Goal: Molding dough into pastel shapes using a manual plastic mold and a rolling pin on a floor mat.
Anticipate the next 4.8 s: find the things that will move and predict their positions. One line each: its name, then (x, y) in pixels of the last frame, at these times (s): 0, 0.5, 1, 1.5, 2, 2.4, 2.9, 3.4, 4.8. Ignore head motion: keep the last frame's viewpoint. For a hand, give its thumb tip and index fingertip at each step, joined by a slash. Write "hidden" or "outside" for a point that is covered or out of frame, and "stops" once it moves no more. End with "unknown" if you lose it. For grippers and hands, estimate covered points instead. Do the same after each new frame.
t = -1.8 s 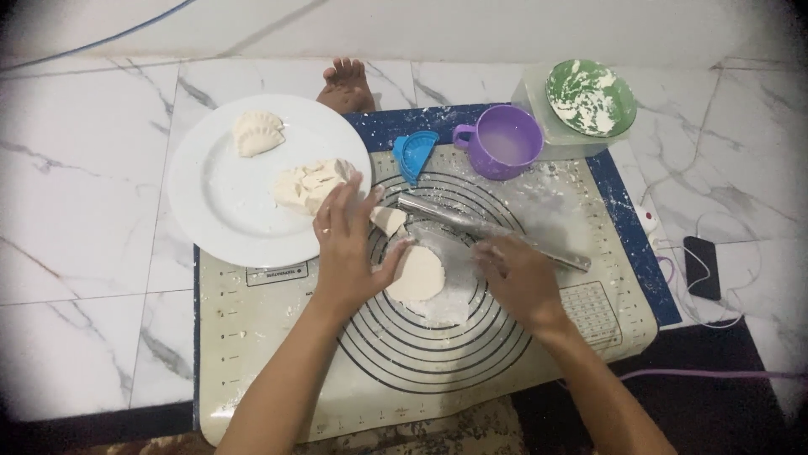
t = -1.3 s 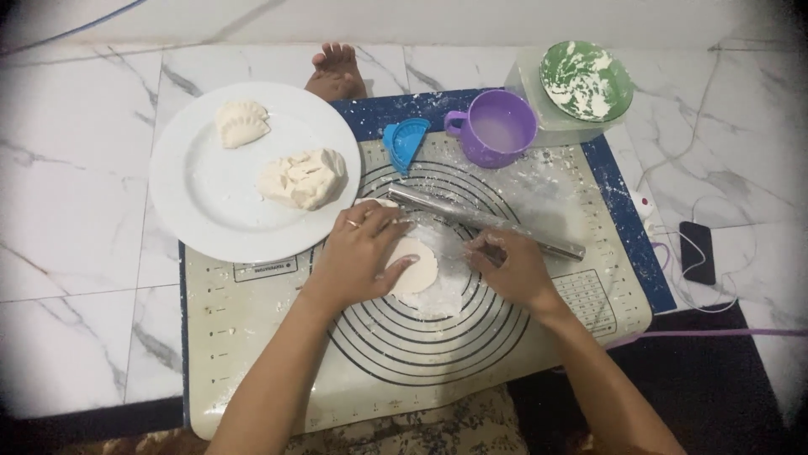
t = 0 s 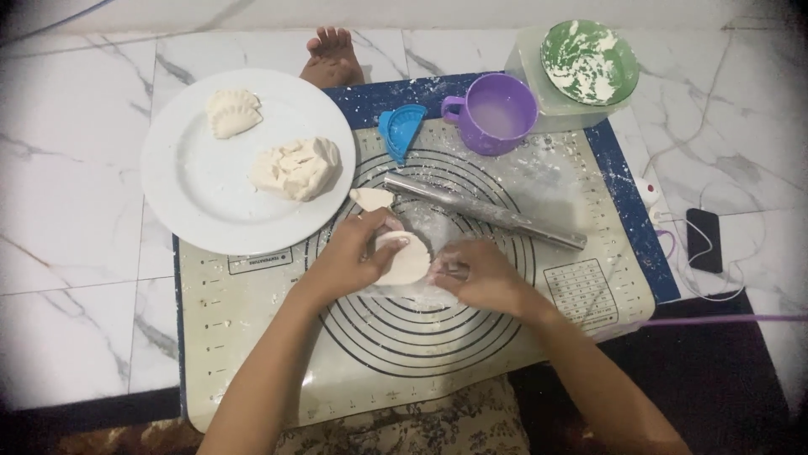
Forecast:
round dough wrapper (pastel): (403, 258) (349, 203) (308, 187) (290, 184) (367, 215) (390, 229) (414, 182) (415, 175) (387, 208)
blue plastic pastel mold: (401, 131) (401, 131) (376, 132) (384, 235) (389, 252) (389, 252) (389, 238) (380, 215) (377, 197)
left hand: (397, 242)/(402, 232) (329, 186)/(324, 183) (280, 178)/(275, 173) (257, 179)/(253, 174) (350, 193)/(347, 184) (374, 214)/(367, 208) (381, 231)/(356, 218) (359, 194)/(377, 193) (372, 204)/(380, 190)
right hand: (434, 273)/(437, 264) (418, 178)/(434, 155) (392, 144)/(394, 132) (402, 203)/(393, 209) (388, 213)/(389, 179) (409, 221)/(403, 205) (428, 161)/(413, 163) (432, 167)/(415, 152) (396, 210)/(392, 177)

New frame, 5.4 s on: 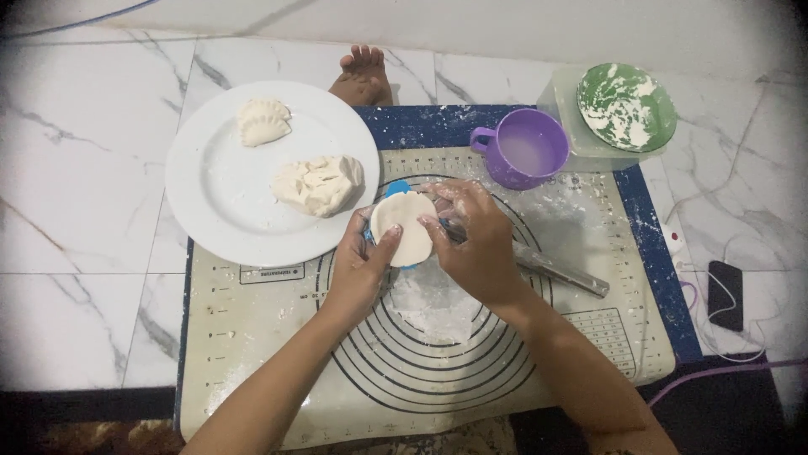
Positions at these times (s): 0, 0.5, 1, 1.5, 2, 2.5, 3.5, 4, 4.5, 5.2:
round dough wrapper (pastel): (405, 229) (411, 236) (413, 237) (412, 241) (415, 237) (421, 218) (437, 241) (451, 248) (451, 248) hidden
blue plastic pastel mold: (399, 222) (404, 224) (405, 226) (406, 232) (409, 229) (408, 220) (429, 246) (446, 256) (445, 257) (397, 241)
left hand: (392, 231)/(393, 213) (390, 226)/(402, 214) (391, 229)/(402, 215) (383, 225)/(402, 214) (369, 222)/(404, 214) (377, 233)/(397, 200) (415, 256)/(422, 237) (436, 272)/(435, 246) (447, 279)/(438, 248) (399, 241)/(403, 234)
right hand: (421, 217)/(435, 189) (406, 235)/(417, 199) (400, 245)/(416, 200) (405, 239)/(418, 201) (402, 233)/(416, 203) (414, 216)/(428, 190) (446, 210)/(421, 197) (495, 196)/(457, 225) (479, 203)/(459, 227) (404, 220)/(401, 206)

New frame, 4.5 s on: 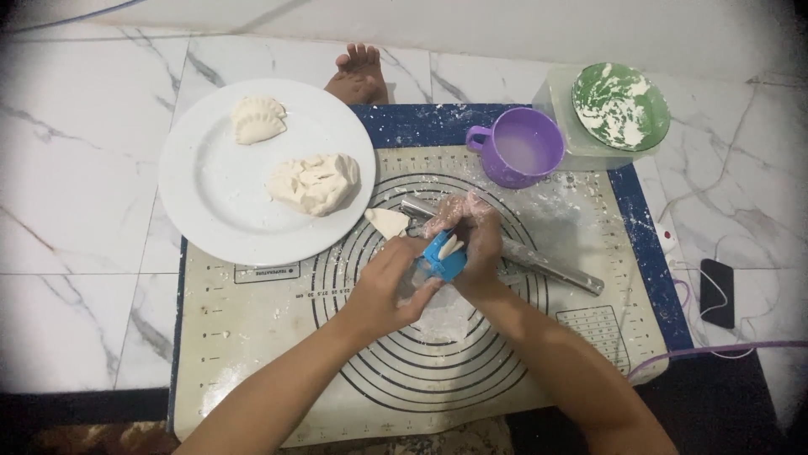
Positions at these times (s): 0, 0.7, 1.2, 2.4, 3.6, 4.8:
round dough wrapper (pastel): (449, 246) hidden hidden hidden hidden (398, 234)
blue plastic pastel mold: (443, 255) (396, 239) (390, 238) (368, 215) (377, 226) (394, 223)
left hand: (446, 278)/(436, 247) (397, 239)/(402, 232) (399, 233)/(397, 227) (361, 210)/(360, 208) (389, 230)/(391, 194) (398, 247)/(401, 213)
right hand: (477, 202)/(458, 226) (403, 219)/(399, 204) (402, 219)/(402, 215) (386, 251)/(396, 226) (408, 231)/(412, 222) (424, 210)/(430, 210)

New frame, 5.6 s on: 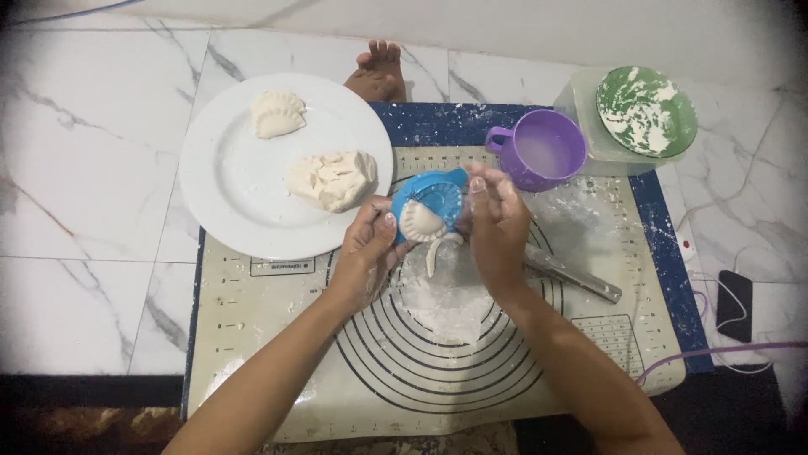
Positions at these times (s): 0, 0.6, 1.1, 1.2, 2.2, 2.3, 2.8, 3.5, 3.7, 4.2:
round dough wrapper (pastel): (420, 221) (415, 217) (423, 222) (423, 222) (420, 226) (421, 226) (422, 226) (425, 228) (428, 228) (437, 236)
blue plastic pastel mold: (429, 205) (415, 191) (423, 196) (423, 196) (421, 194) (422, 193) (421, 192) (418, 189) (418, 189) (406, 203)
left hand: (392, 211)/(406, 206) (386, 214)/(391, 210) (398, 218)/(403, 215) (399, 218)/(403, 215) (392, 216)/(398, 212) (392, 218)/(398, 214) (392, 214)/(399, 211) (394, 216)/(397, 213) (395, 218)/(398, 215) (380, 212)/(385, 220)
right hand: (477, 177)/(464, 166) (404, 233)/(424, 202) (402, 234)/(436, 211) (401, 234)/(434, 212) (400, 240)/(429, 209) (403, 239)/(430, 210) (403, 238)/(425, 214) (408, 245)/(424, 220) (411, 248)/(426, 222) (431, 246)/(425, 238)

